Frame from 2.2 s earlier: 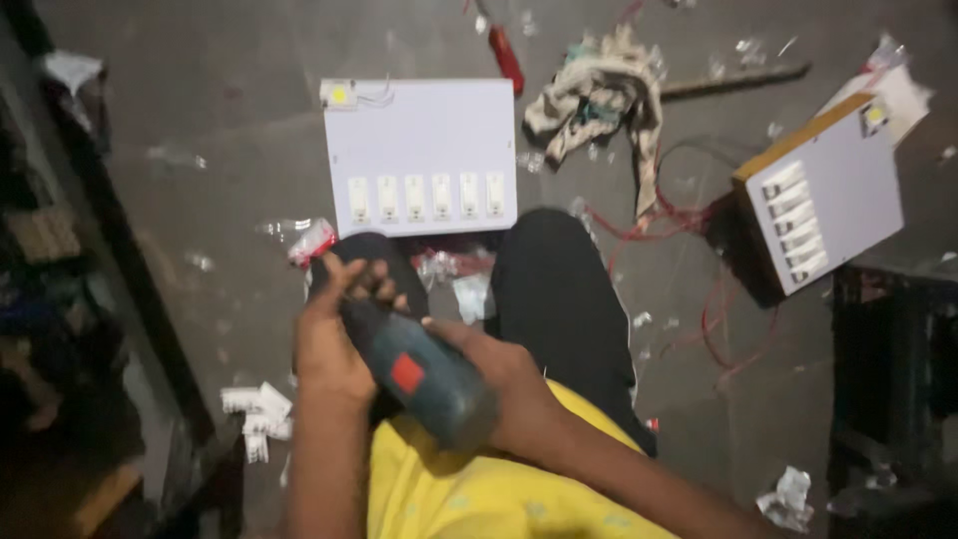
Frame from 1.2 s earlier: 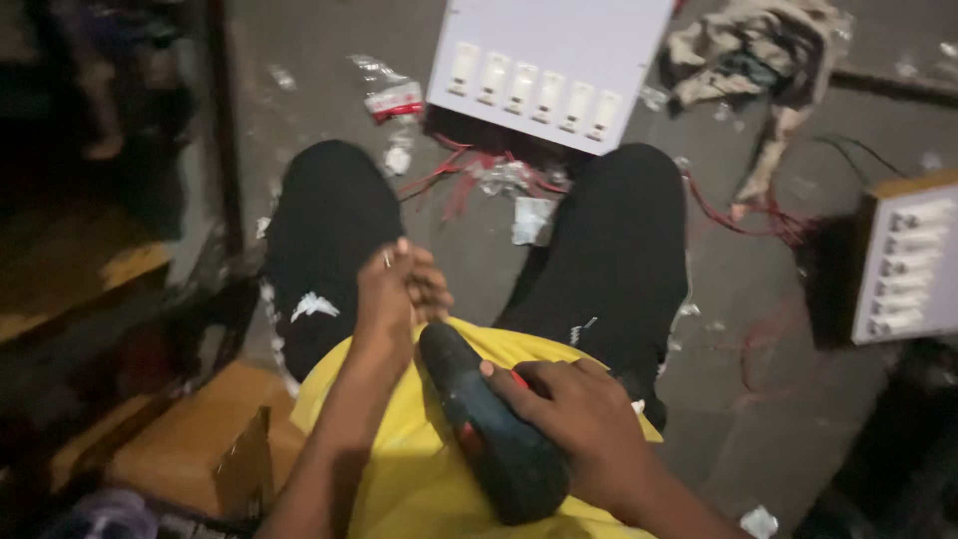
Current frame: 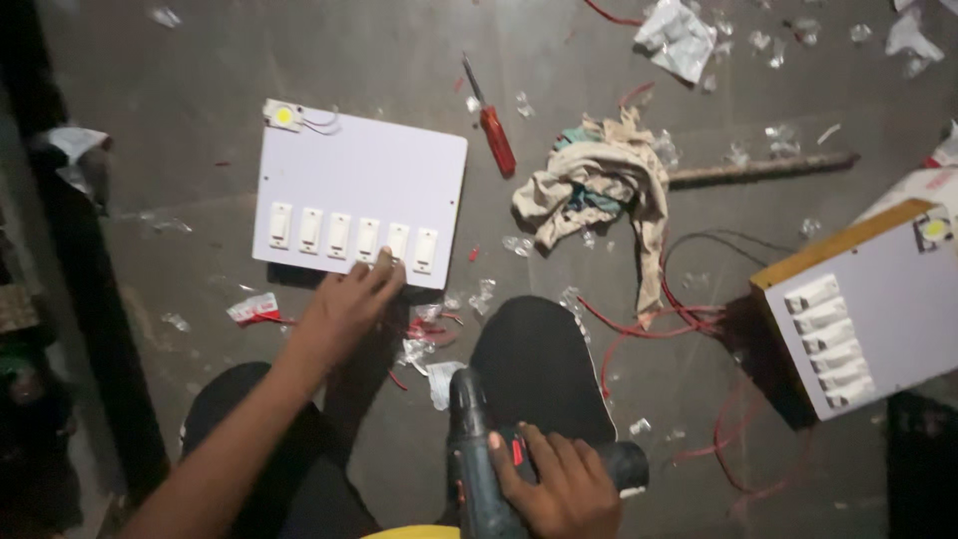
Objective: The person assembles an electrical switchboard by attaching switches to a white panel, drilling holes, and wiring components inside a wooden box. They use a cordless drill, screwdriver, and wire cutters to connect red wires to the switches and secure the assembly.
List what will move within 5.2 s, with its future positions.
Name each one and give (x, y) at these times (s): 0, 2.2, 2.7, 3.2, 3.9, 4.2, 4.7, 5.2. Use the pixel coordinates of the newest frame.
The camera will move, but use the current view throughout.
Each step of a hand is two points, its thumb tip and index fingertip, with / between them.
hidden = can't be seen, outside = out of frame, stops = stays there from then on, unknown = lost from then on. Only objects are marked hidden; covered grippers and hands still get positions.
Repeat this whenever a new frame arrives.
cordless drill: (491, 472) (481, 394) (484, 456) (520, 442) outside outside outside (392, 398)
twist drill bit: hidden hidden hidden (336, 352) (298, 378) (278, 391) (240, 417) (333, 248)
right hand: (511, 461)/(497, 433) (509, 385)/(510, 368) (524, 466)/(515, 420) (477, 494)/(473, 447) outside outside outside/(399, 537) (416, 400)/(408, 366)

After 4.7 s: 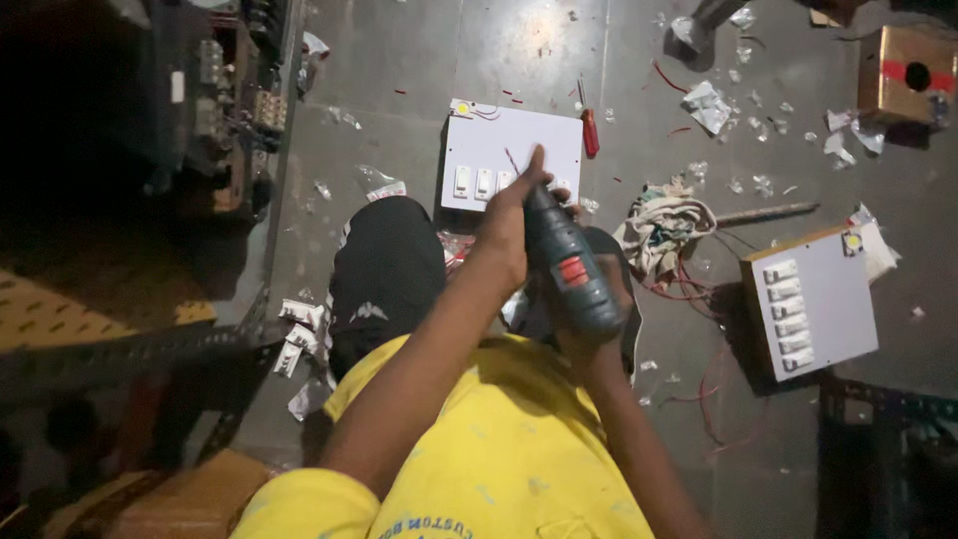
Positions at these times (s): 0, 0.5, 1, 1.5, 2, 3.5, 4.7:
cordless drill: (566, 262) (544, 226) (618, 198) (600, 138) (553, 131) (508, 66) (535, 81)
wooden switchboard box with white panel: (506, 159) (506, 159) (523, 166) (519, 163) (504, 154) (499, 141) (499, 146)
twist drill bit: (512, 162) (526, 129) (548, 141) (535, 97) (481, 112) (452, 80) (473, 108)
left hand: (534, 157)/(543, 185) (544, 152)/(541, 168) (494, 110)/(495, 94) (481, 112)/(485, 90) (442, 96)/(432, 86) (439, 81)/(425, 78) (442, 86)/(432, 81)
right hand: (554, 276)/(570, 267) (558, 230)/(569, 197) (585, 205)/(587, 196) (564, 166)/(572, 148) (528, 158)/(531, 144) (510, 102)/(491, 75) (528, 115)/(527, 97)

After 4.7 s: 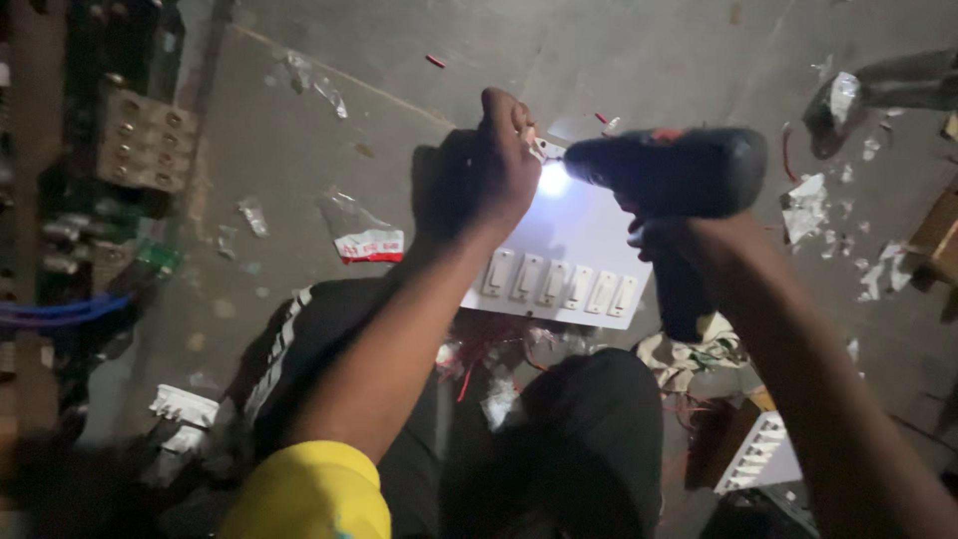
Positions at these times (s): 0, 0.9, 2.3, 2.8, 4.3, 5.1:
cordless drill: (674, 172) (678, 104) (671, 100) stops
wooden switchboard box with white panel: (569, 237) (588, 239) (599, 235) (603, 239) stops
left hand: (529, 132)/(513, 114) (562, 135)/(557, 113) (564, 163)/(565, 155) (564, 172)/(559, 160) (563, 174)/(571, 161) (569, 175)/(573, 153)
right hand: (643, 233)/(644, 183) (681, 132)/(729, 77) (607, 152)/(611, 151) stops

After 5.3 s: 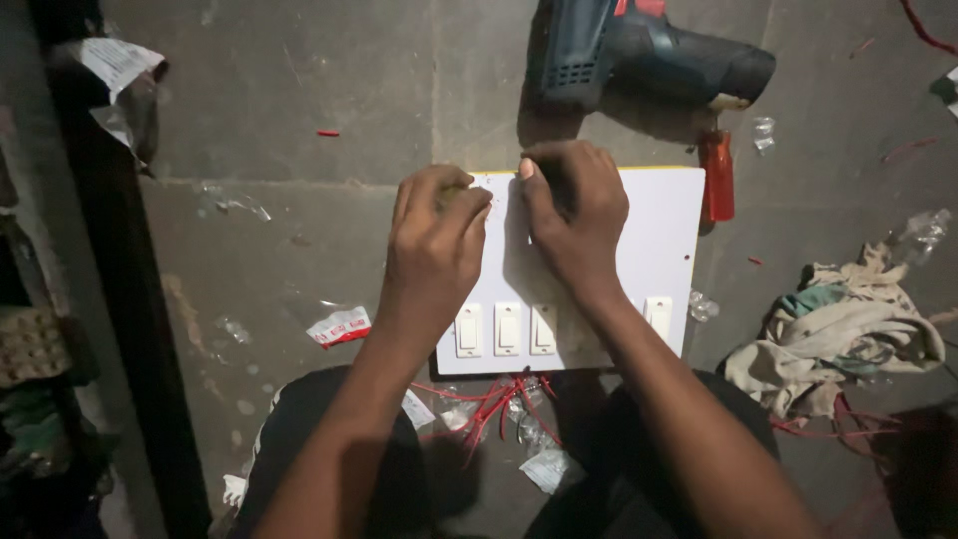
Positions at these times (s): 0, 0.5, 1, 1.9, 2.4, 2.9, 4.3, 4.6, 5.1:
left hand: (486, 212)/(481, 190) (477, 212)/(471, 187) (478, 207)/(473, 191) (468, 199)/(464, 186) (477, 203)/(468, 186) (472, 210)/(469, 192) (486, 205)/(470, 176) (480, 202)/(466, 178) (481, 196)/(469, 184)
right hand: (527, 165)/(536, 160) (518, 178)/(526, 168) (503, 212)/(500, 195) (492, 206)/(497, 188) (496, 201)/(499, 181) (497, 215)/(491, 188) (523, 194)/(514, 175) stops

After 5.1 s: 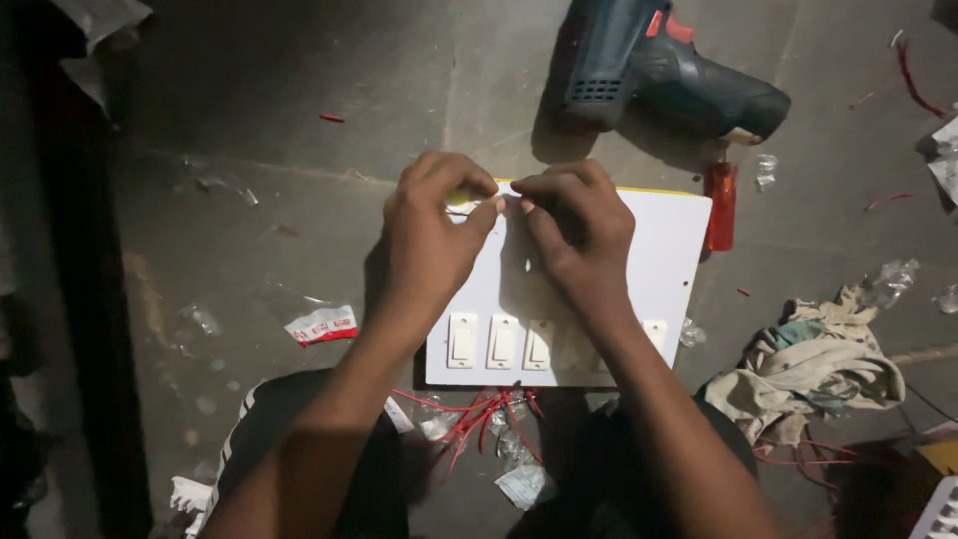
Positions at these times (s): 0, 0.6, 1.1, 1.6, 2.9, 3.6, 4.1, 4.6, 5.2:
wooden switchboard box with white panel: (564, 284) (565, 287) (560, 285) (558, 280) (557, 284) (561, 279) (550, 219) (566, 224) (566, 293)
left hand: (493, 203)/(482, 189) (487, 205)/(470, 182) (482, 207)/(464, 174) (487, 202)/(463, 174) (494, 201)/(461, 172) (441, 170)/(435, 165) (466, 157)/(462, 144) (456, 163)/(452, 154) (443, 250)/(420, 237)
right hand: (534, 211)/(524, 186) (524, 236)/(509, 202) (518, 234)/(506, 208) (508, 269)/(491, 211) (528, 226)/(525, 194) (595, 205)/(604, 184) (552, 243)/(561, 205) (492, 259)/(504, 221) (511, 239)/(548, 202)

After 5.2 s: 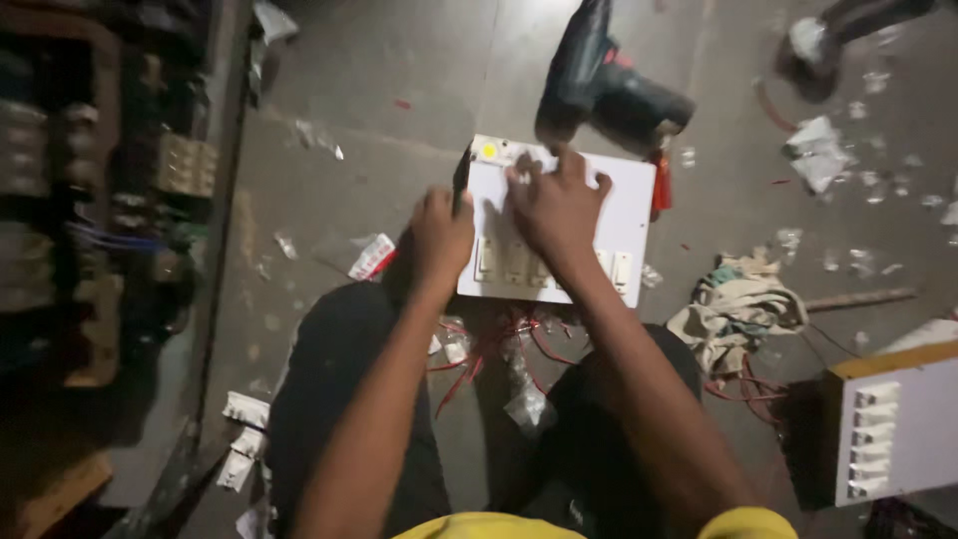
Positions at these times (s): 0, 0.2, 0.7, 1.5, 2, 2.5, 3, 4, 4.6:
wooden switchboard box with white panel: (557, 225) (552, 232) (572, 210) (498, 181) (490, 191) (484, 225) (498, 199) (493, 197) (485, 196)
left hand: (472, 194)/(452, 192) (487, 214)/(464, 201) (500, 197)/(505, 180) (378, 142)/(447, 153) (444, 176)/(427, 181) (419, 197)/(393, 227) (545, 196)/(556, 169) (541, 163)/(548, 152) (528, 162)/(534, 160)
right hand: (521, 180)/(544, 159) (608, 187)/(647, 184) (673, 206)/(658, 204) (576, 211)/(593, 200) (578, 175)/(590, 178) (607, 176)/(605, 183) (591, 177)/(597, 157) (587, 167)/(594, 154) (587, 151)/(595, 146)

